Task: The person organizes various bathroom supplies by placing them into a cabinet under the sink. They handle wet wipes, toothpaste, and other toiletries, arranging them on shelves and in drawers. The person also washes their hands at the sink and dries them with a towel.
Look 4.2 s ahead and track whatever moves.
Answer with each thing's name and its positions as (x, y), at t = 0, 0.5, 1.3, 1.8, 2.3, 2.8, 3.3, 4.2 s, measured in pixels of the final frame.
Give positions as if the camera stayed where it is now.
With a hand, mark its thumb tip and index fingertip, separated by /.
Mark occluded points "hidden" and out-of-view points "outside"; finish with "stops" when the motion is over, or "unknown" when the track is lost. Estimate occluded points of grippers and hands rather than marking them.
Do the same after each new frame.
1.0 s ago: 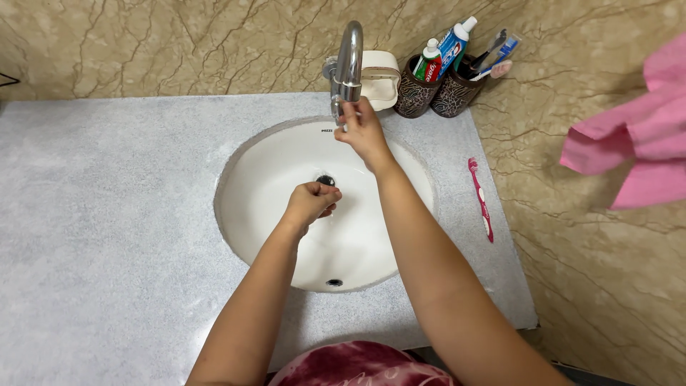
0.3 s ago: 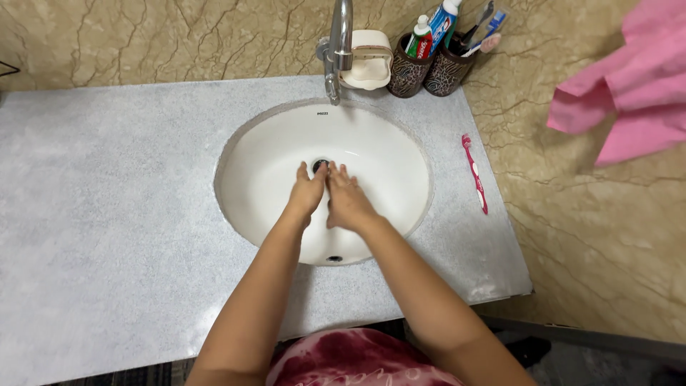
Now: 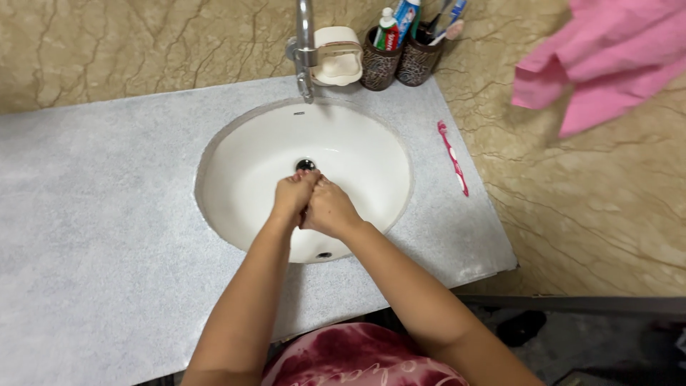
pink towel: (602, 59) (602, 59) outside outside outside outside outside (665, 83)
left hand: (318, 171)/(316, 184) (304, 206)/(295, 190) (608, 20)/(596, 22) outside/(627, 25) outside (617, 4)/outside (634, 12)/(607, 12) (350, 150)/(356, 140)
right hand: (303, 220)/(304, 187) (313, 195)/(306, 172) (624, 66)/outside (645, 4)/outside outside outside (675, 13)/(641, 23) (367, 147)/(361, 124)

